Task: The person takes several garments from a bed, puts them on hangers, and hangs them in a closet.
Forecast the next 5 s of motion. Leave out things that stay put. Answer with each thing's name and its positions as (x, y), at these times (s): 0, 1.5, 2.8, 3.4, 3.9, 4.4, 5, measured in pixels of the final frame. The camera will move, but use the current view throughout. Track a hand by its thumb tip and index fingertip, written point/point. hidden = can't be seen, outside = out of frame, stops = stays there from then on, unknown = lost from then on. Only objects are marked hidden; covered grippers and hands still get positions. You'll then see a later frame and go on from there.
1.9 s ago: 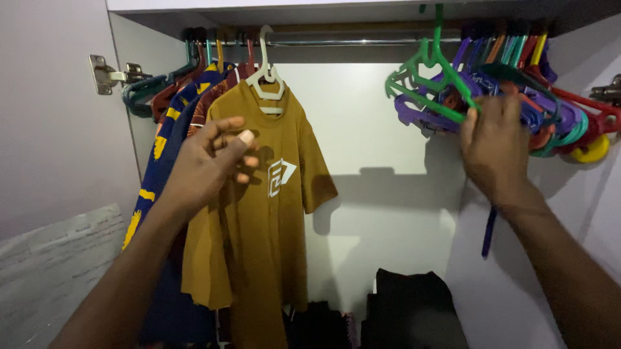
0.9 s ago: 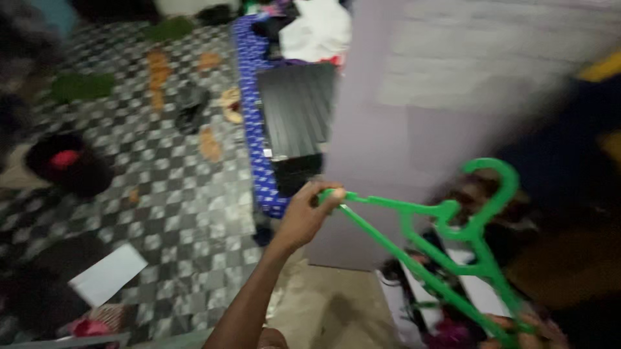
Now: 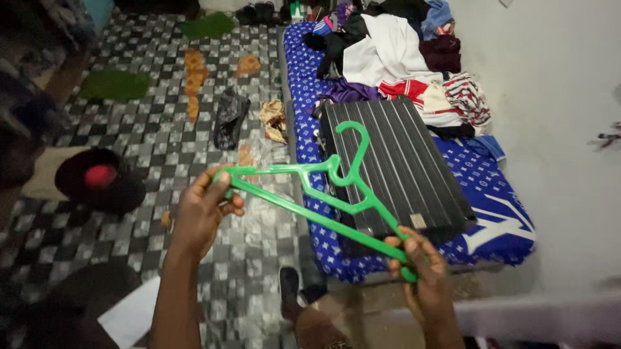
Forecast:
green plastic hanger: (332, 197) (294, 48) (354, 25) (362, 35) (365, 54) (368, 47) (372, 42)
white collared shirt: (383, 50) (383, 50) (383, 50) (383, 50) (382, 51) (367, 50) (356, 23)
left hand: (224, 176)/(234, 168) (247, 32)/(250, 33) (328, 10)/(332, 8) (347, 23)/(357, 22) (358, 59)/(362, 57) (338, 50)/(341, 55) (343, 12)/(348, 9)
right hand: (414, 242)/(401, 229) (320, 73)/(325, 74) (358, 42)/(365, 48) (345, 36)/(346, 46) (340, 49)/(333, 49) (347, 44)/(340, 46) (354, 40)/(354, 46)

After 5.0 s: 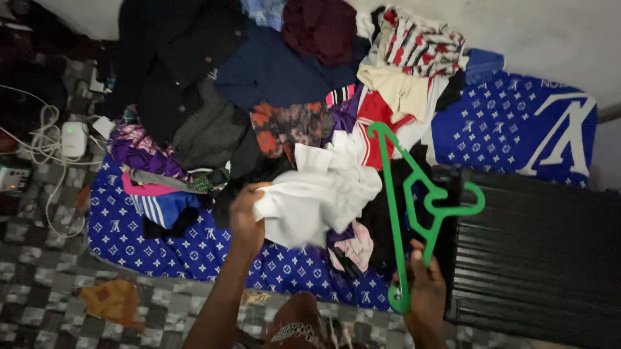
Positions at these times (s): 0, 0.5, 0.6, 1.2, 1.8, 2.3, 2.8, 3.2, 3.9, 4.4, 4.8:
green plastic hanger: (415, 206) (419, 223) (419, 211) (573, 253) (551, 315) (512, 284) outside outside outside outside outside
white collared shirt: (315, 194) (356, 243) (357, 254) (392, 257) (355, 277) (373, 273) (371, 332) (343, 331) outside outside (420, 337)
left hand: (268, 206)/(268, 195) (353, 335)/(369, 323) outside/(366, 344) (366, 311)/(382, 289) (367, 310)/(384, 281) outside/(351, 334) outside outside outside outside outside
right hand: (416, 252)/(408, 246) (393, 259)/(389, 246) (391, 266)/(386, 250) (513, 276)/(505, 243) outside (460, 337)/(437, 310) outside outside outside outside outside

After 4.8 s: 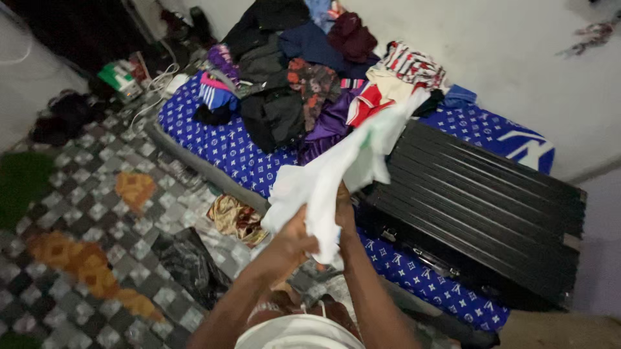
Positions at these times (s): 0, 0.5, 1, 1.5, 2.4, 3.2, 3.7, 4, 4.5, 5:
green plastic hanger: (361, 147) (300, 219) (210, 174) (220, 168) (340, 229) (337, 225) (387, 249) (460, 247) outside outside
white collared shirt: (330, 179) (307, 194) (224, 201) (304, 248) (299, 261) (313, 256) (347, 286) outside outside outside
left hand: (318, 246)/(316, 207) (272, 224)/(271, 191) (203, 165)/(202, 141) (187, 157)/(175, 114) (321, 201)/(341, 175) (315, 235)/(317, 201) (387, 287)/(395, 248) (473, 297)/(484, 276) outside outside
right hand: (318, 190)/(322, 178) (265, 218)/(278, 195) (313, 214)/(352, 201) (443, 218)/(451, 212) (358, 257)/(361, 238) (361, 258)/(371, 253) (401, 312)/(418, 298) outside outside outside

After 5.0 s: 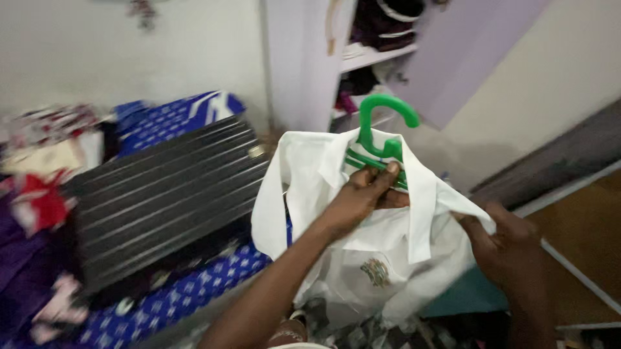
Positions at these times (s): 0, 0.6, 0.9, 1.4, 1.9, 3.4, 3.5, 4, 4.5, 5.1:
green plastic hanger: (376, 163) (501, 81) (518, 51) outside outside outside outside outside outside outside
white collared shirt: (364, 238) (452, 109) (473, 84) (467, 28) outside outside outside outside outside outside
left hand: (394, 166)/(400, 176) (404, 28)/(402, 9) (436, 15)/(429, 7) outside outside outside outside outside outside outside
right hand: (458, 217)/(470, 212) (549, 143)/(559, 153) (556, 104)/(559, 109) (543, 30)/(543, 30) outside outside outside outside outside outside

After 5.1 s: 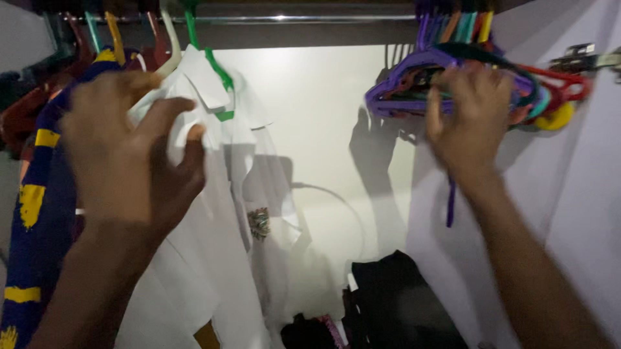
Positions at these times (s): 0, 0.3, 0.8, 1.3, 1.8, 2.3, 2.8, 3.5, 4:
purple plastic hanger: (422, 87) (425, 85) (431, 70) (373, 187) outside hidden hidden hidden hidden
left hand: (189, 135)/(183, 110) (236, 116)/(226, 96) (219, 126)/(210, 104) (223, 242)/(221, 219) outside unknown
right hand: (438, 104)/(441, 92) (474, 84)/(487, 58) (467, 78)/(490, 61) (432, 178)/(441, 175) outside outside unknown

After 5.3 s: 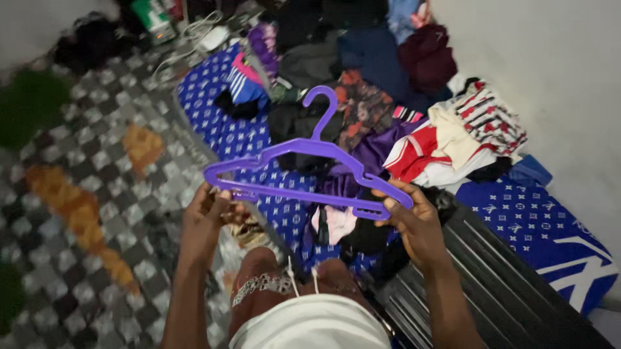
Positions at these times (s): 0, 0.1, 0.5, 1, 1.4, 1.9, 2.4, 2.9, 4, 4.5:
purple plastic hanger: (310, 173) (313, 156) (318, 114) (352, 109) (405, 136) (351, 168) (361, 108) (286, 131) (215, 196) (259, 217)
black buttoned garment: (335, 15) (335, 15) (335, 15) (335, 15) (335, 15) outside (293, 50) (282, 68) (248, 153) (207, 161)
left hand: (226, 194)/(226, 175) (232, 172)/(231, 156) (252, 98)/(254, 88) (303, 67)/(311, 73) (332, 22)/outside (291, 28)/(292, 23) (285, 158)/(294, 156) (291, 125)/(287, 118) (229, 170)/(244, 168) (211, 149)/(217, 142)
right hand: (390, 202)/(389, 185) (387, 187)/(387, 171) (364, 159)/(372, 152) (347, 138)/(350, 146) (363, 155)/(359, 158) (326, 182)/(318, 192) (322, 123)/(323, 131) (305, 182)/(307, 173) (242, 239)/(237, 222) (260, 248)/(256, 245)

